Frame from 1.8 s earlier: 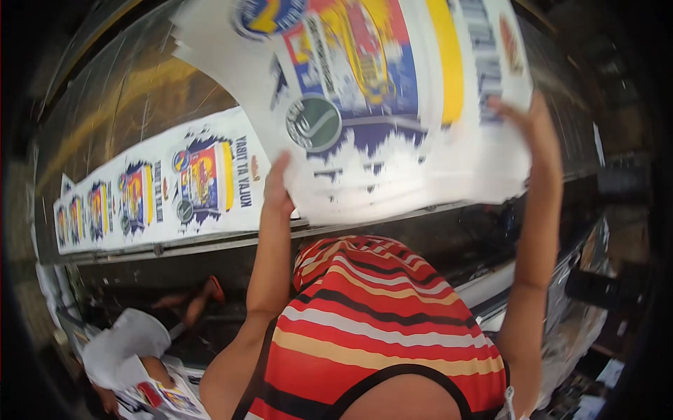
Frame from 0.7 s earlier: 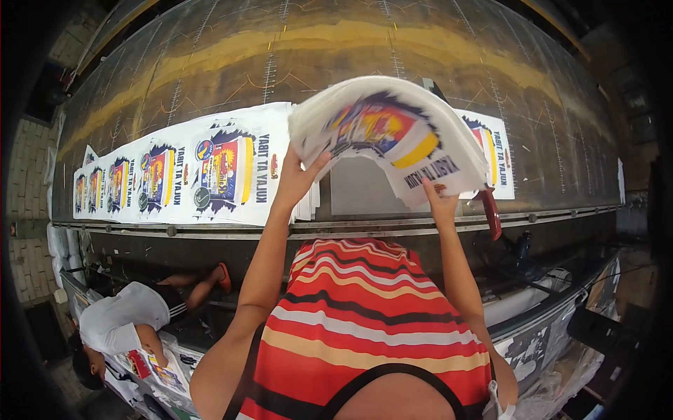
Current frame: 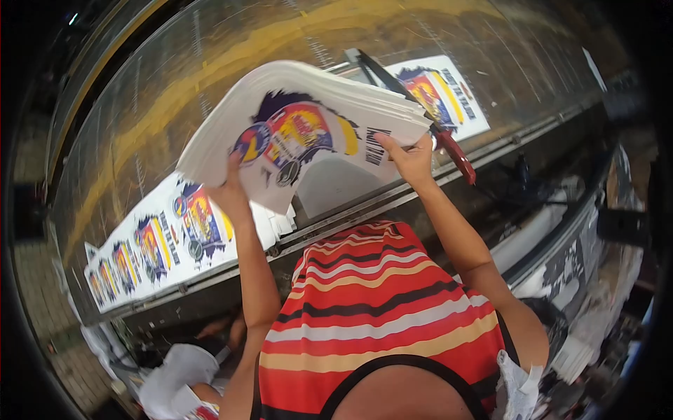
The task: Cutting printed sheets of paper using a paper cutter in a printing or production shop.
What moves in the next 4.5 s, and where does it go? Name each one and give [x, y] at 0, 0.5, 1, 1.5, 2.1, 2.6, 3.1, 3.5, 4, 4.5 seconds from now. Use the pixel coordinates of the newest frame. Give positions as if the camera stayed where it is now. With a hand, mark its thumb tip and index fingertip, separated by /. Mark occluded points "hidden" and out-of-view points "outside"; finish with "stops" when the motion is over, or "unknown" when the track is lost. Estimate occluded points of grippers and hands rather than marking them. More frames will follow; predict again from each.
thick stack of printed sheets: [300, 131] [295, 152] [309, 178] [301, 178] [312, 175] [312, 173] [308, 174] [315, 172] [309, 177] [309, 219]
thin stack of printed sheets: [436, 97] [436, 97] [436, 97] [436, 97] [436, 97] [437, 100] [439, 93] [439, 67] [351, 96] [308, 170]
left hand: [238, 156]/[228, 151] [240, 177]/[233, 171] [265, 195]/[272, 198] [258, 205]/[265, 203] [264, 207]/[271, 201] [265, 209]/[269, 206] [264, 206]/[266, 204] [267, 206]/[250, 202] [267, 203]/[277, 194] [270, 195]/[277, 190]
right hand: [379, 141]/[382, 125] [360, 144]/[362, 131] [450, 162]/[445, 158] [442, 139]/[438, 141] [436, 129]/[433, 132] [427, 145]/[419, 145] [430, 118]/[419, 126] [459, 52]/[457, 48] [392, 115]/[387, 106] [339, 194]/[340, 192]

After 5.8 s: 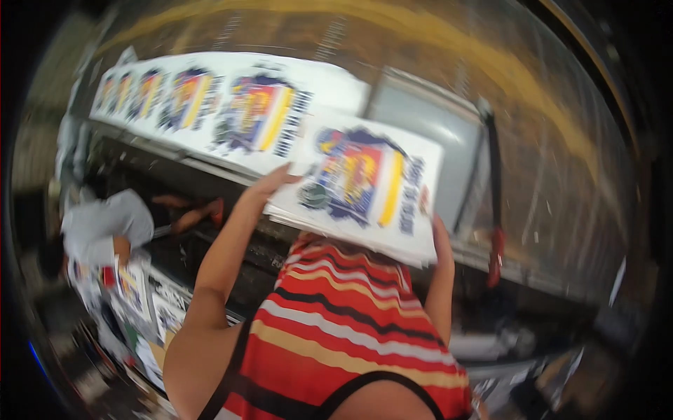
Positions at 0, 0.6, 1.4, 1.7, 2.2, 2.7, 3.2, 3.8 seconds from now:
thick stack of printed sheets: [355, 194] [453, 141] [371, 231] outside outside [318, 416] hidden hidden
thin stack of printed sheets: [360, 184] [449, 141] [369, 245] outside outside outside outside outside
pile of white paper strips: hidden hidden [390, 414] [390, 414] [390, 414] [390, 414] [390, 414] [374, 413]
left hand: [306, 177]/[310, 162] [365, 158]/[364, 117] [333, 307]/[321, 291] outside outside outside/[355, 416] outside [449, 400]/[452, 410]
right hand: [434, 213]/[425, 210] [461, 199]/[486, 191] [431, 225]/[440, 194] [412, 378]/[403, 364] outside [280, 411]/[268, 404] outside outside/[365, 415]

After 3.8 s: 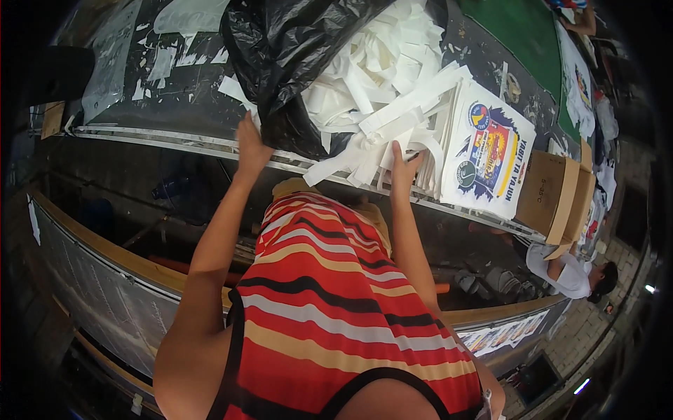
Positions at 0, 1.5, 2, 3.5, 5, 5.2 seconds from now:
black plastic trash bag: [300, 63] [322, 39] [317, 22] [301, 37] [349, 9] [349, 9]
pile of white paper strips: [384, 94] [390, 65] [406, 76] [348, 70] [372, 61] [377, 59]
left hand: [274, 138]/[248, 111] [344, 169]/[342, 162] [259, 68]/[278, 56] [344, 148]/[336, 135] [215, 23]/outside [344, 225]/[362, 215]
right hand: [393, 141]/[421, 143] [399, 143]/[417, 131] [446, 114]/[440, 103] [382, 131]/[368, 131] [336, 39]/[335, 22] [420, 137]/[421, 143]

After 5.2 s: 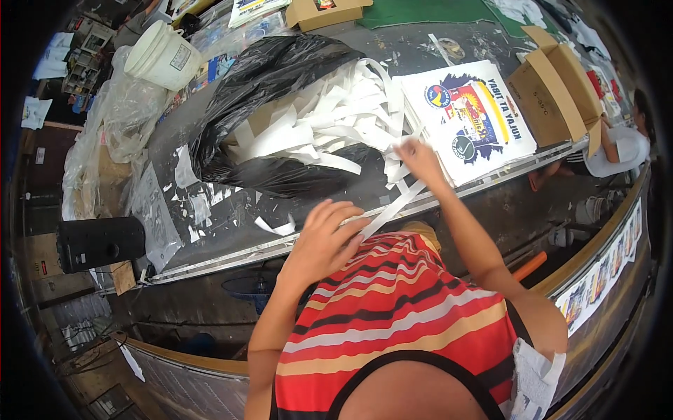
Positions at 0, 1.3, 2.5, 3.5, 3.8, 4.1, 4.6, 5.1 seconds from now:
black plastic trash bag: [276, 110] [276, 110] [281, 117] [292, 103] [297, 96] [308, 112] [310, 96] [285, 101]
pile of white paper strips: [326, 121] [331, 116] [297, 120] [333, 100] [350, 110] [320, 118] [330, 119] [339, 74]
left hand: [356, 240]/[361, 225] [367, 134]/[364, 126] [295, 190]/[295, 179] [304, 98]/[299, 88] [311, 113]/[312, 105] [250, 138]/[235, 120] [265, 176]/[226, 170] [143, 144]/[149, 133]
right hand: [394, 147]/[404, 151] [374, 145]/[379, 119] [286, 115]/[276, 108] outside/[345, 0] [335, 2]/[337, 2] [384, 42]/[385, 31] [407, 62]/[412, 60] outside

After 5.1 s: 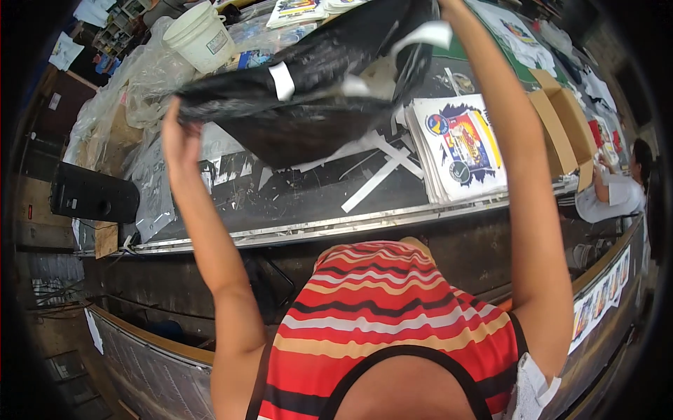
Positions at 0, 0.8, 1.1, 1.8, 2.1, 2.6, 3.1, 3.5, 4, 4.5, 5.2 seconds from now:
black plastic trash bag: [310, 100] [227, 86] [197, 126] [230, 159] [230, 159] [230, 159] [230, 159] [233, 157] [209, 152] [225, 151] [225, 151]
pile of white paper strips: [363, 84] hidden hidden hidden hidden hidden hidden hidden [217, 157] stops
small bunch of white paper strips: [381, 168] [381, 168] [381, 168] [381, 168] [367, 156] [373, 177] [379, 182] [374, 127] [338, 109] [265, 80] hidden
left hand: [175, 101]/[183, 93] [64, 123]/[68, 118] [62, 192]/[68, 185] [224, 220]/[219, 207] [354, 176]/[344, 152] [375, 209]/[377, 192] [370, 200]/[373, 183] [190, 145]/[185, 140] [130, 98]/[131, 94] [244, 118]/[239, 101] [374, 161]/[377, 146]

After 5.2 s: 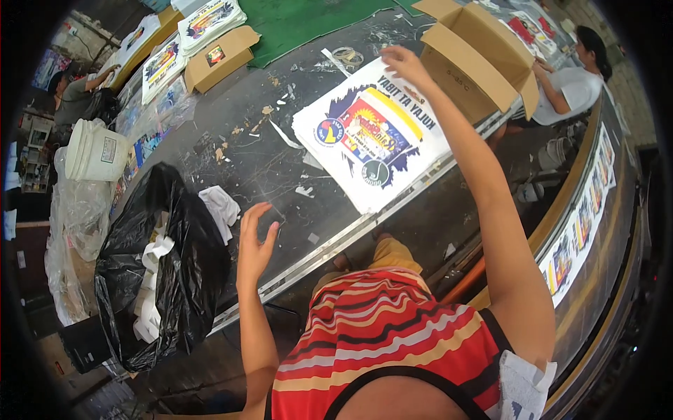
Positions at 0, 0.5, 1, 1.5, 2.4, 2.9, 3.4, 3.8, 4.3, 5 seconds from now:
black plastic trash bag: [160, 268] [160, 268] [160, 268] [160, 268] [160, 268] [154, 288] [161, 270] stops
coil of clear tape scrap: [345, 59] [344, 67] [308, 98] [298, 144] [277, 183] [137, 227] [172, 231] hidden hidden hidden
small white paper scrap: [284, 134] [284, 134] [307, 172] [307, 204] [212, 258] [199, 315] [222, 317] [235, 278] [265, 263] hidden
left hand: [274, 226]/[268, 209] [304, 168]/[290, 144] [307, 176]/[304, 177] [303, 207]/[309, 211] [205, 272]/[203, 270] [201, 311]/[196, 305] [186, 330]/[178, 321] [241, 292]/[240, 289] [261, 260]/[253, 262] [335, 178]/[330, 159]
right hand: [383, 61]/[381, 54] [341, 60]/[362, 45] [315, 98]/[307, 87] [291, 130]/[282, 110] [270, 184]/[257, 170] [145, 262]/[116, 253] [179, 269]/[174, 271] [275, 255]/[266, 253] [408, 233]/[403, 230] [467, 223]/[461, 214]

